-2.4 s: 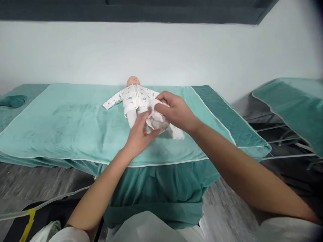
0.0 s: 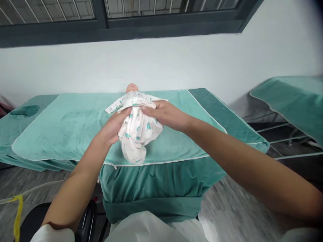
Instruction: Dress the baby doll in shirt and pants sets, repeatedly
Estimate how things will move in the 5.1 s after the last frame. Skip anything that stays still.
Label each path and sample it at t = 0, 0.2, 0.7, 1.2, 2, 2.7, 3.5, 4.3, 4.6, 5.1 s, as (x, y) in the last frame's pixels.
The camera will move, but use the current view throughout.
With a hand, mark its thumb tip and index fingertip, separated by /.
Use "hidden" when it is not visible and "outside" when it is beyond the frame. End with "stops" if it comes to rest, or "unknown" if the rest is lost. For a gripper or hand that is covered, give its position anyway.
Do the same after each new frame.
white printed baby pants: (138, 131) (144, 138) (135, 128) (140, 138) (148, 139) (144, 128) (148, 122) (142, 121) stops
baby doll: (132, 89) (132, 89) (132, 89) (132, 89) (132, 89) (138, 98) (141, 101) stops
left hand: (136, 109)/(140, 111) (148, 132)/(149, 127) (139, 111)/(139, 109) (141, 127)/(141, 124) (143, 131)/(144, 132) (145, 115)/(146, 113) (143, 110)/(146, 107) (139, 110)/(136, 112) (141, 111)/(137, 110) (138, 109)/(138, 108)
right hand: (137, 112)/(140, 119) (150, 86)/(147, 102) (134, 117)/(135, 114) (149, 126)/(146, 129) (150, 130)/(151, 133) (152, 118)/(151, 118) (153, 117)/(150, 117) (140, 112)/(143, 110) (140, 110)/(142, 111) (141, 104)/(142, 107)

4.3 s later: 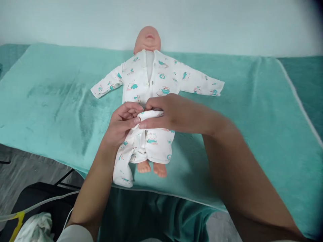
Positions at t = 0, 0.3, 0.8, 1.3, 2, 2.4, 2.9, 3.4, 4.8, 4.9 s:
white printed baby pants: (145, 141) (148, 135) (144, 136) (143, 140) (144, 140) (145, 141) (148, 145) (152, 145) (145, 164) (145, 163)
baby doll: (150, 93) (150, 93) (150, 93) (150, 93) (150, 93) (150, 93) (150, 93) (150, 93) (146, 107) (146, 107)
left hand: (142, 118)/(138, 111) (145, 123)/(141, 108) (141, 112)/(143, 104) (140, 116)/(135, 108) (149, 127)/(143, 105) (145, 107)/(136, 108) (156, 137)/(148, 126) (149, 121)/(147, 122) (127, 168)/(130, 169) (124, 160)/(125, 165)
right hand: (144, 121)/(153, 118) (146, 116)/(149, 118) (150, 101)/(152, 107) (138, 126)/(145, 123) (147, 107)/(151, 107) (147, 114)/(148, 109) (148, 120)/(147, 115) (146, 123)/(141, 116) (139, 143)/(146, 147) (138, 144)/(144, 146)

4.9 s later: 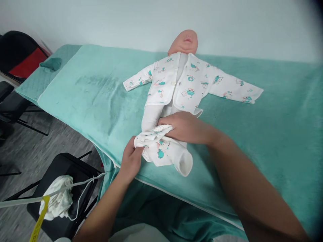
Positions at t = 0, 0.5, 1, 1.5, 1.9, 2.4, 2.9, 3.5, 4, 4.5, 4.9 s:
white printed baby pants: (163, 148) (157, 140) (158, 131) (160, 129) (158, 127) (164, 131) (164, 131) (164, 129) (163, 125) (166, 126) (168, 127)
white printed baby shirt: (178, 83) (178, 83) (178, 83) (178, 83) (178, 83) (183, 73) (212, 86) (220, 80) stops
baby doll: (173, 99) (173, 99) (172, 96) (172, 96) (171, 96) (173, 93) stops
left hand: (144, 142)/(145, 146) (142, 111)/(136, 121) (145, 103)/(138, 108) (145, 124)/(141, 135) (140, 112)/(136, 122) (161, 108)/(163, 98) (127, 87)/(125, 91) (147, 111)/(146, 108) (145, 113)/(141, 114) (144, 114)/(144, 116) (157, 107)/(156, 109)
right hand: (160, 130)/(164, 134) (159, 128)/(166, 129) (162, 120)/(158, 118) (164, 118)/(167, 118) (163, 119)/(162, 117) (176, 105)/(178, 102) unknown

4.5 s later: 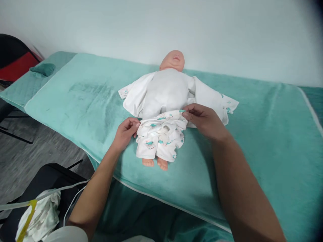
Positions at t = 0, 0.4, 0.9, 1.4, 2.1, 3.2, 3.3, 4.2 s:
white printed baby pants: (160, 134) (162, 135) (170, 134) (166, 128) (161, 128) stops
left hand: (140, 122)/(139, 124) (152, 117)/(150, 117) (172, 114)/(160, 109) (150, 100)/(142, 108) (146, 101)/(144, 104) (150, 103)/(142, 102) (151, 99)/(141, 101) (152, 103)/(147, 103)
right hand: (179, 113)/(182, 115) (179, 112)/(182, 114) (189, 110)/(186, 113) (197, 97)/(196, 106) (181, 111)/(186, 111) (180, 107)/(180, 101) (182, 107)/(180, 100) (181, 108)/(186, 106)

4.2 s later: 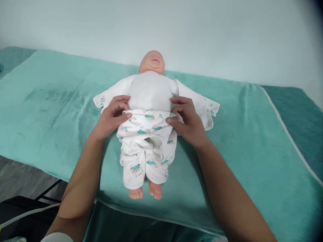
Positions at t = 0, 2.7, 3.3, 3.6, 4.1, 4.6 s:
white printed baby pants: (148, 147) (149, 132) (150, 133) (148, 132) stops
baby doll: (150, 113) (151, 105) stops
right hand: (167, 119)/(172, 116) (163, 100)/(164, 105) (165, 99)/(163, 100) (169, 98)/(174, 96) (168, 102)/(174, 94) (168, 101)/(171, 94)

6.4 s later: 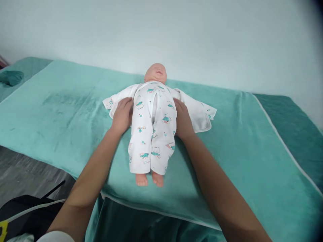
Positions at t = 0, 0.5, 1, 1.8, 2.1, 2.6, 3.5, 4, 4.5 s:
white printed baby pants: (153, 128) (149, 148) (163, 154) (156, 164) (156, 164) (156, 164) (152, 157) stops
white printed baby shirt: (194, 112) (194, 112) (194, 112) (191, 117) (187, 114) (169, 107) (157, 112) stops
baby doll: (154, 113) (152, 116) (156, 116) (154, 123) stops
left hand: (134, 111)/(138, 104) (134, 133)/(135, 123) (141, 124)/(142, 123) (120, 125)/(122, 122) (118, 117)/(113, 113) (113, 115)/(113, 115) (129, 174)/(132, 170) (123, 178)/(125, 177) (120, 167)/(122, 165)
right hand: (166, 114)/(166, 101) (157, 132)/(157, 127) (158, 135)/(158, 128) (180, 141)/(177, 141) (194, 123)/(199, 124) (156, 145)/(156, 148) (146, 172)/(141, 174) (167, 177)/(165, 169) (178, 193)/(177, 200)

